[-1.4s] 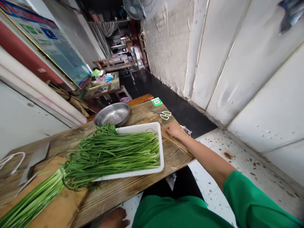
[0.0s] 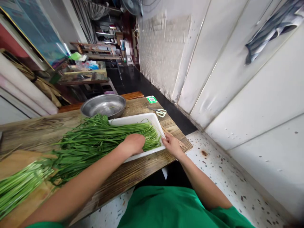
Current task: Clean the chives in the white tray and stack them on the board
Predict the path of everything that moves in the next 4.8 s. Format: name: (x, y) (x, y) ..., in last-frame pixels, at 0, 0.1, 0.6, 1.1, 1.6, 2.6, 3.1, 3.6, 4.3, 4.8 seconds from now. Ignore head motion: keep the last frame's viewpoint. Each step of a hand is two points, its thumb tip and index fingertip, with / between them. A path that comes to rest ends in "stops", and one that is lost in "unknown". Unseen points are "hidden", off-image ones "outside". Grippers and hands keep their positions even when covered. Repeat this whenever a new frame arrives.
large pile of loose chives: (105, 142) (105, 142) (109, 139) (114, 139) (108, 140) (104, 142) stops
thin bamboo skewer: hidden hidden hidden hidden hidden (180, 163) (181, 164) (178, 165) (175, 165) (174, 165)
small bunch of chive stalks: hidden hidden hidden hidden hidden (130, 132) (138, 123) (127, 135) (129, 137) (129, 137)
left hand: (143, 151)/(142, 146) (137, 152)/(137, 148) (129, 154)/(131, 148) (124, 132)/(127, 127) (139, 136)/(141, 121) (153, 120)/(154, 118) (151, 100)/(152, 101) (149, 121)/(148, 120) (153, 128)/(152, 129) (153, 129)/(153, 130)
right hand: (163, 139)/(161, 140) (163, 139)/(161, 140) (164, 140)/(161, 141) (163, 140)/(161, 140) (164, 141)/(162, 138) (173, 150)/(169, 142) (173, 151)/(168, 143) (170, 153)/(166, 145) (166, 152)/(162, 145) (166, 152)/(161, 146)

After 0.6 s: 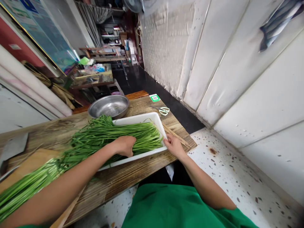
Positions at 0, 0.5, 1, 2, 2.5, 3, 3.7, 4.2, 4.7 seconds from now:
large pile of loose chives: (112, 139) (116, 139) (110, 141) (106, 142) stops
thin bamboo skewer: hidden hidden hidden (182, 162) (182, 164) (178, 165) (176, 165) stops
small bunch of chive stalks: hidden hidden hidden (130, 132) (136, 123) (126, 135) (131, 137) stops
left hand: (131, 153)/(133, 147) (124, 132)/(127, 127) (140, 136)/(141, 121) (153, 119)/(154, 118) (149, 100)/(150, 101) (147, 121)/(147, 120) (153, 128)/(153, 129) stops
right hand: (165, 139)/(163, 140) (164, 140)/(162, 139) (165, 140)/(163, 138) (174, 150)/(170, 142) (174, 150)/(169, 143) (171, 152)/(167, 145) (167, 152)/(163, 145) (167, 152)/(162, 145) (162, 145)/(160, 137)

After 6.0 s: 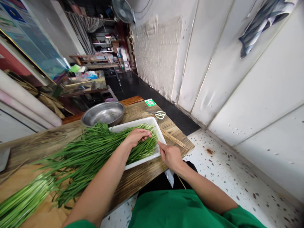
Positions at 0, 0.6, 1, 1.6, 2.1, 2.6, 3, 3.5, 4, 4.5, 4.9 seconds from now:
small bunch of chive stalks: (128, 143) (134, 152) (136, 153) (136, 153) (136, 154) (136, 154) (137, 151) (138, 154) stops
left hand: (152, 133)/(152, 135) (156, 143)/(157, 145) (155, 135)/(155, 137) (154, 131)/(155, 130) (153, 130)/(155, 131) (154, 132)/(155, 134) (160, 140)/(162, 142) (153, 136)/(152, 137) (152, 132)/(153, 137) (151, 132)/(150, 139) (151, 133)/(151, 138)
right hand: (162, 149)/(158, 141) (160, 145)/(159, 144) (162, 145)/(160, 145) (164, 146)/(160, 146) (164, 147)/(160, 148) (165, 147)/(160, 150) (165, 142)/(160, 145) (166, 144)/(162, 149) (165, 148)/(165, 155) stops

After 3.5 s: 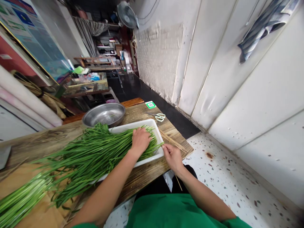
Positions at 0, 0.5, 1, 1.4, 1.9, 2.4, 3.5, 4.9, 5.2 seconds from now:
right hand: (164, 146)/(161, 151) (164, 150)/(163, 157) (163, 150)/(163, 157) (162, 150)/(163, 157) (162, 150)/(162, 158) (163, 150)/(162, 158) (163, 148)/(160, 153) (163, 150)/(161, 156) (163, 150)/(161, 156)

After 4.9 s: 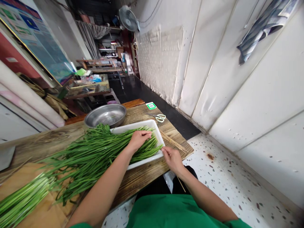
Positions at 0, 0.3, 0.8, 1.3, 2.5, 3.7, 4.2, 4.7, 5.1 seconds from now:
left hand: (151, 135)/(153, 134) (151, 135)/(153, 136) (151, 135)/(153, 138) (151, 136)/(152, 140) (152, 139)/(153, 140) (151, 135)/(153, 137) (151, 136)/(153, 137) (154, 140)/(157, 141) (147, 134)/(147, 135)

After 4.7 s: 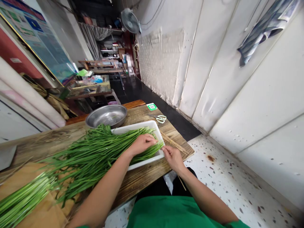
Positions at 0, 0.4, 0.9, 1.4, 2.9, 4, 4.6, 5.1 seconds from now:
left hand: (155, 141)/(158, 142) (148, 135)/(148, 135) (153, 134)/(154, 133) (152, 134)/(154, 137) (153, 137)/(156, 138) unknown

